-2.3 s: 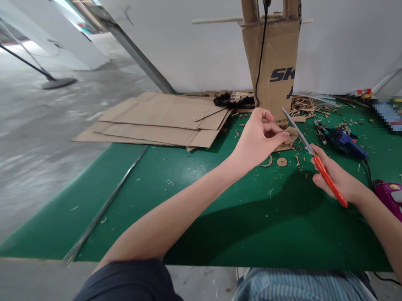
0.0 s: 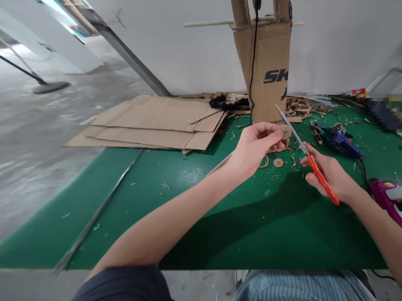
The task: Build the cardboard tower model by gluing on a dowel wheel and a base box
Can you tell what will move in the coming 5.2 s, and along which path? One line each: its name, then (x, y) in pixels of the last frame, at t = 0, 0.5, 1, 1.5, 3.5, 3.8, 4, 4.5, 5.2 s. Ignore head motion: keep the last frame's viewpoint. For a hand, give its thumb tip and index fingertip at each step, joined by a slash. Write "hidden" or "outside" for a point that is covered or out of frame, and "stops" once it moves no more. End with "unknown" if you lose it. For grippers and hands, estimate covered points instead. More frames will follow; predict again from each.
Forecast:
scissors with red and yellow handles: (308, 156) (308, 158) (307, 156) (315, 148) (303, 167) (303, 167) (303, 167) (301, 164) (313, 145)
round cardboard disc: (284, 132) (284, 134) (284, 135) (279, 129) (273, 125) (272, 127) (272, 127) (268, 121) (265, 113)
left hand: (284, 133)/(283, 134) (283, 136)/(283, 137) (284, 136)/(283, 137) (279, 128)/(279, 128) (271, 122)/(272, 124) (271, 125)/(270, 125) (272, 125)/(270, 124) (267, 121)/(266, 120) (268, 115)/(263, 111)
right hand: (302, 175)/(301, 143) (298, 177)/(300, 147) (298, 174)/(301, 158) (304, 161)/(305, 151) unknown

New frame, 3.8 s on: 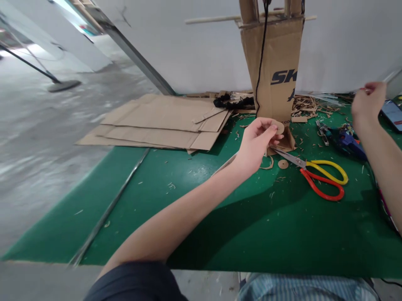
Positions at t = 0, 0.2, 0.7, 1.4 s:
scissors with red and yellow handles: (310, 171) (310, 171) (308, 167) (323, 149)
round cardboard disc: (278, 128) (278, 129) (274, 122) (272, 114)
left hand: (277, 126)/(276, 126) (278, 126)/(277, 125) (273, 121)/(272, 120) (275, 116)/(270, 112)

